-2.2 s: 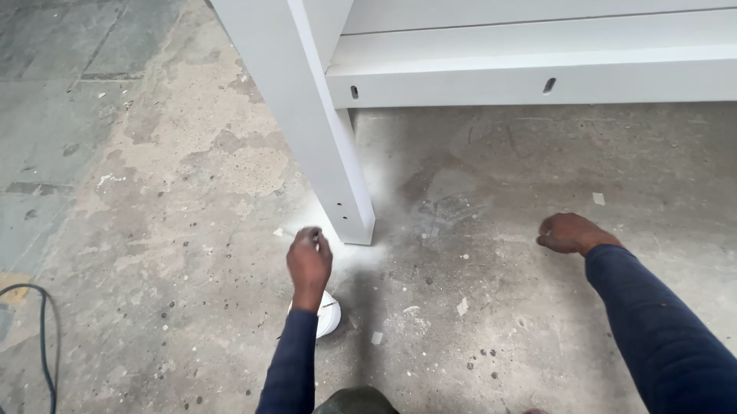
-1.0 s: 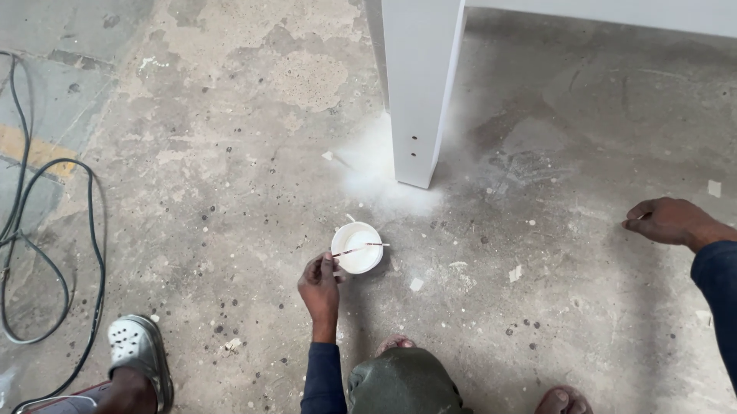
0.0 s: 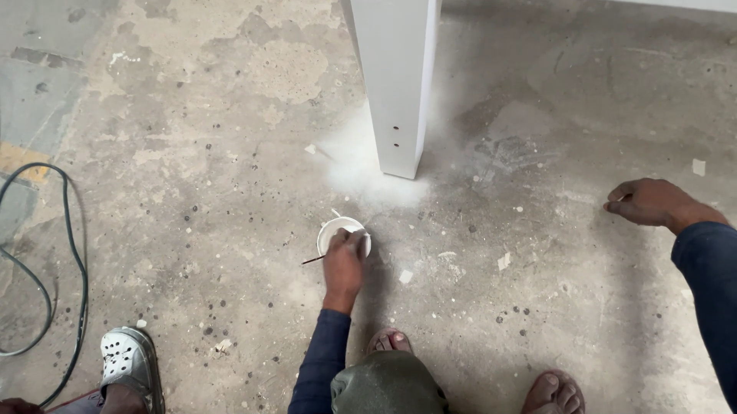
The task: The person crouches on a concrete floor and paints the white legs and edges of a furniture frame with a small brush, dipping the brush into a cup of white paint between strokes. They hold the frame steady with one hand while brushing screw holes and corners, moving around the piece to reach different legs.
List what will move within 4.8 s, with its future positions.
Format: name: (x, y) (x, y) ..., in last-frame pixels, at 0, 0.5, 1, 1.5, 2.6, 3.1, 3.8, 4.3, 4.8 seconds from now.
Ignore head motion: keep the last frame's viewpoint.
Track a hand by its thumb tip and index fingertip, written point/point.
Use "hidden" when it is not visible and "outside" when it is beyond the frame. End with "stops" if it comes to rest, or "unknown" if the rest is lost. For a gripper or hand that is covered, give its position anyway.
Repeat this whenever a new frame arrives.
thin red paintbrush coated in white paint: (330, 244) (325, 243) (330, 255) (318, 248) (329, 258) (321, 261) (302, 272) (301, 235) (336, 157)
left hand: (366, 244)/(365, 234) (319, 244)/(321, 242) (340, 254)/(339, 253) (307, 244)/(312, 249) (323, 261)/(325, 253) (318, 260)/(319, 260) (286, 274)/(293, 275) (287, 252)/(290, 249) (338, 173)/(335, 166)
right hand: (607, 209)/(614, 202) (607, 208)/(616, 203) (598, 208)/(606, 203) (601, 211)/(608, 207) (602, 216)/(609, 210) (604, 213)/(614, 208) (608, 211)/(620, 206) (627, 199)/(646, 192) (666, 220)/(679, 212)

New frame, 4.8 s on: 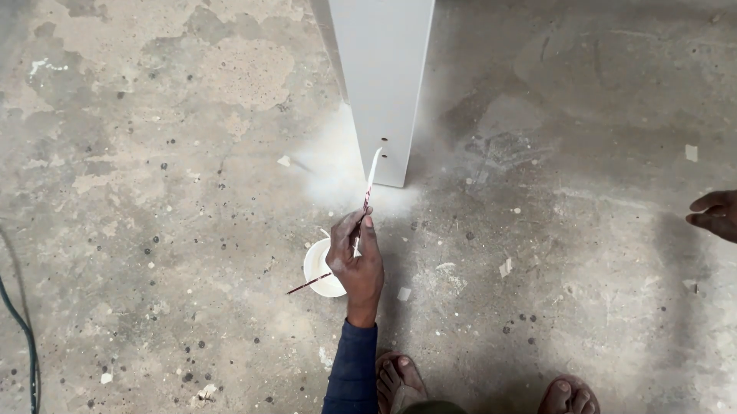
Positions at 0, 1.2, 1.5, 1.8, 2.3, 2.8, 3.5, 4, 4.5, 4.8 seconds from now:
thin red paintbrush coated in white paint: (366, 201) (392, 187) (392, 189) (390, 185) (387, 188) (396, 190) (403, 189) (394, 190) (313, 223) (285, 237)
left hand: (370, 221)/(365, 212) (394, 203)/(389, 192) (393, 203)/(390, 194) (390, 200)/(386, 191) (385, 202)/(381, 193) (401, 202)/(400, 193) (408, 204)/(405, 193) (396, 202)/(395, 195) (298, 249)/(302, 240) (270, 260)/(276, 250)
right hand: (685, 217)/(695, 206) (649, 216)/(659, 205) (648, 217)/(660, 206) (645, 216)/(656, 204) (642, 217)/(654, 206) (639, 216)/(649, 206) (636, 214)/(644, 207) (634, 214)/(643, 206) (393, 171)/(424, 101) (362, 138)/(414, 94)

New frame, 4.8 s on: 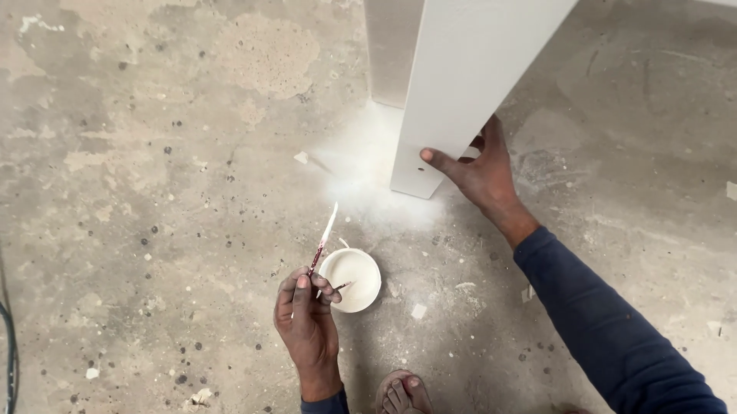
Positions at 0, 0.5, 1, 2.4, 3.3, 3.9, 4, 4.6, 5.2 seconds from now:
thin red paintbrush coated in white paint: (317, 255) (317, 253) (326, 251) (402, 210) (403, 209) (402, 211) (399, 210) (413, 213) (409, 211)
left hand: (300, 282)/(306, 270) (301, 277)/(306, 265) (310, 275)/(314, 264) (399, 223)/(398, 214) (400, 224)/(400, 209) (402, 227)/(400, 212) (398, 225)/(396, 211) (411, 233)/(412, 217) (410, 228)/(410, 213)
right hand: (420, 156)/(475, 109) (414, 163)/(461, 109) (473, 213)/(480, 176) (446, 272)/(435, 258) stops

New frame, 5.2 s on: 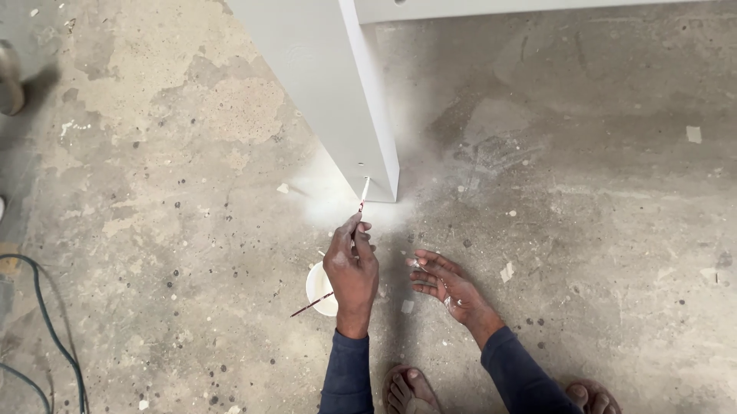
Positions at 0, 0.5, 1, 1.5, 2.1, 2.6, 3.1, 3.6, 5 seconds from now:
thin red paintbrush coated in white paint: (359, 213) (358, 212) (363, 211) (359, 212) (353, 214) (354, 214) (354, 216) (355, 216) (285, 269)
left hand: (362, 228)/(361, 214) (359, 228)/(358, 214) (364, 231)/(363, 214) (363, 227)/(362, 213) (352, 229)/(354, 217) (354, 232)/(353, 220) (353, 236)/(352, 223) (358, 230)/(357, 217) (281, 290)/(282, 277)
right hand: (426, 262)/(418, 253) (426, 262)/(418, 253) (426, 261)/(418, 252) (428, 261)/(419, 253) (426, 262)/(418, 254) (427, 262)/(419, 255) (427, 262)/(420, 255) (428, 265)/(420, 257) (364, 296)/(379, 298)

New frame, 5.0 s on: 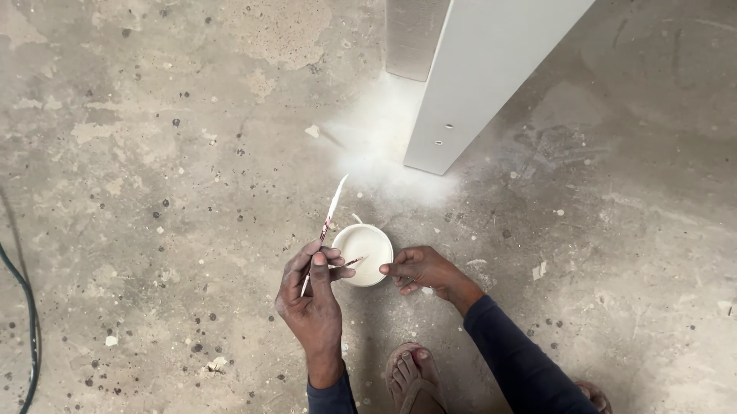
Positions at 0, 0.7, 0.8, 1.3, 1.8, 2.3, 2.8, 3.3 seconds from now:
thin red paintbrush coated in white paint: (324, 232) (324, 231) (326, 232) (330, 232) (335, 228) (323, 229) (328, 233) (344, 225)
small white paint cup: (362, 255) (362, 255) (362, 255) (362, 255) (362, 255) (362, 255) (353, 245) (352, 242)
left hand: (319, 257)/(317, 241) (316, 256)/(318, 241) (319, 256)/(319, 241) (324, 254)/(326, 240) (332, 250)/(333, 235) (318, 253)/(319, 238) (320, 257)/(321, 241) (339, 250)/(340, 233)
right hand: (382, 269)/(393, 272) (434, 214)/(445, 213) (438, 188)/(462, 177) (429, 145)/(482, 109) (427, 149)/(473, 113) (446, 201)/(461, 166) (370, 259)/(383, 266) (375, 263)/(377, 265)

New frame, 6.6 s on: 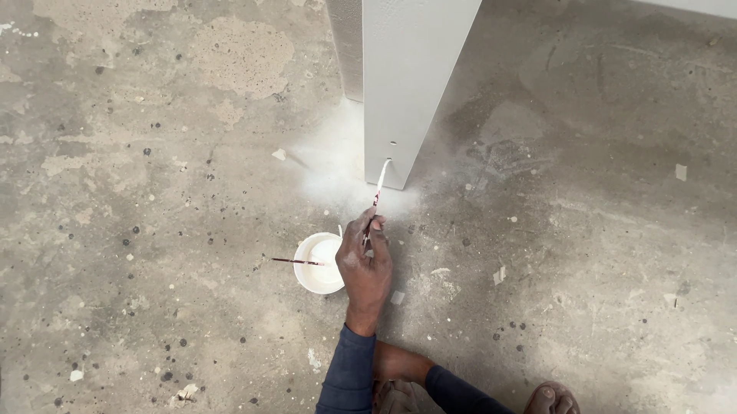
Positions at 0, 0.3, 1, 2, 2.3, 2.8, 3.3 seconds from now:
thin red paintbrush coated in white paint: (375, 201) (379, 204) (381, 201) (319, 253) (320, 277) (322, 277) (323, 316)
left hand: (377, 224)/(376, 210) (380, 224)/(379, 208) (380, 226)/(382, 206) (325, 276)/(319, 263) (317, 291)/(315, 286) (319, 286)/(317, 282) (331, 312)/(330, 308)

